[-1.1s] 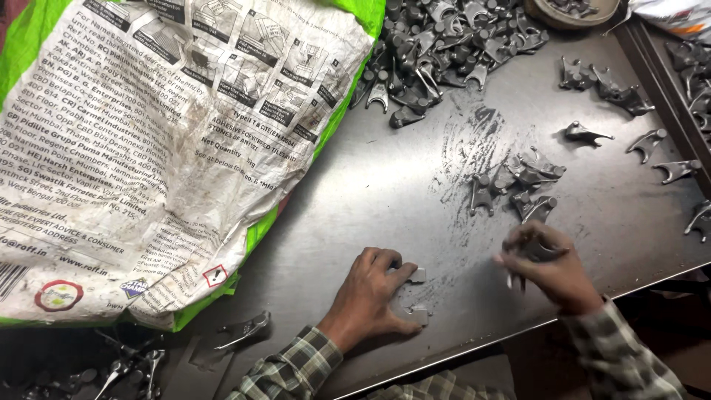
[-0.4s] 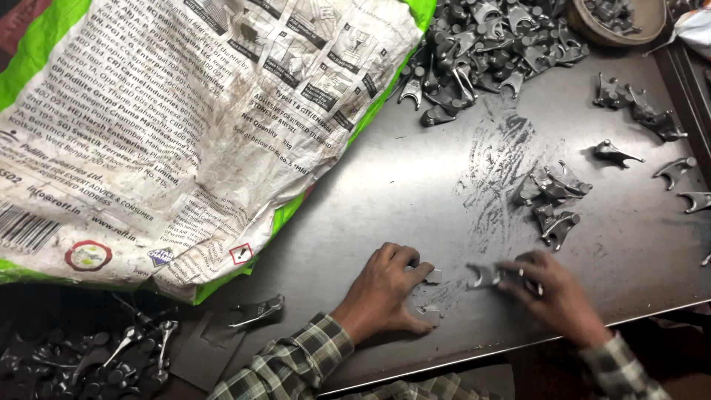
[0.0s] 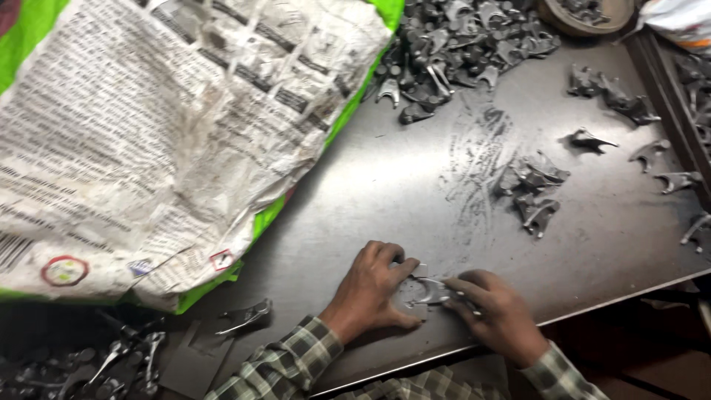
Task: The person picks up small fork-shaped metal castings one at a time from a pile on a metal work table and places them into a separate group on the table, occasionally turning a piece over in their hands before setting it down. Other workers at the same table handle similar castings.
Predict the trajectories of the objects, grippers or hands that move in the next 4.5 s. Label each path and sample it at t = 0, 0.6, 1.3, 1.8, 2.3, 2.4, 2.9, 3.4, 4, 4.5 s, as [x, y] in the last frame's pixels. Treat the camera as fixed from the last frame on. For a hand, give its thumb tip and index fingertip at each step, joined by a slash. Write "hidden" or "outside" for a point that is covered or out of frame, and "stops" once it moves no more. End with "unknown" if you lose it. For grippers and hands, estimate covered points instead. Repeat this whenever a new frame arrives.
fork-shaped metal casting: [435, 292] [586, 253] hidden hidden hidden hidden hidden hidden hidden hidden
fork-shaped metal casting: [587, 140] [587, 140] [580, 138] [555, 156] [529, 175] stops
fork-shaped metal casting: hidden hidden hidden hidden [433, 219] [440, 219] [451, 224] [436, 278] [423, 290] [459, 285]
left hand: [411, 324]/[410, 264] [370, 276]/[389, 258] unknown
right hand: [451, 304]/[447, 280] [579, 257]/[577, 244] [554, 102]/[573, 92] [451, 172]/[467, 143] [437, 212]/[445, 195] [449, 212]/[461, 191] [433, 239]/[451, 218] [450, 295]/[457, 274] [444, 304]/[442, 280] [468, 273]/[466, 259]

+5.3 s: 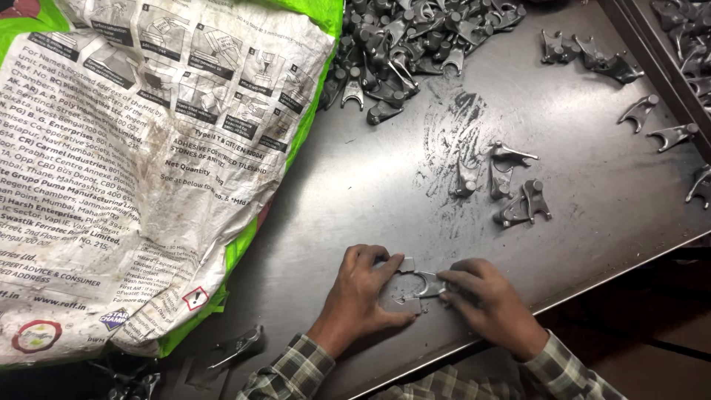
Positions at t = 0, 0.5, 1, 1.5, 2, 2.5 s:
fork-shaped metal casting: [424, 286] [501, 273] [474, 289] [447, 304] [519, 263] hidden
fork-shaped metal casting: [511, 212] [511, 212] [478, 236] [424, 284] [516, 239] hidden
left hand: [409, 321]/[396, 257] [402, 321]/[394, 261] [404, 322]/[393, 260] [404, 319]/[394, 257] [389, 314]/[379, 257] [391, 319]/[383, 258]
right hand: [444, 295]/[440, 272] [492, 271]/[489, 252] [483, 262]/[475, 237] [455, 302]/[434, 278] [542, 235]/[525, 222] [511, 197]/[527, 176]

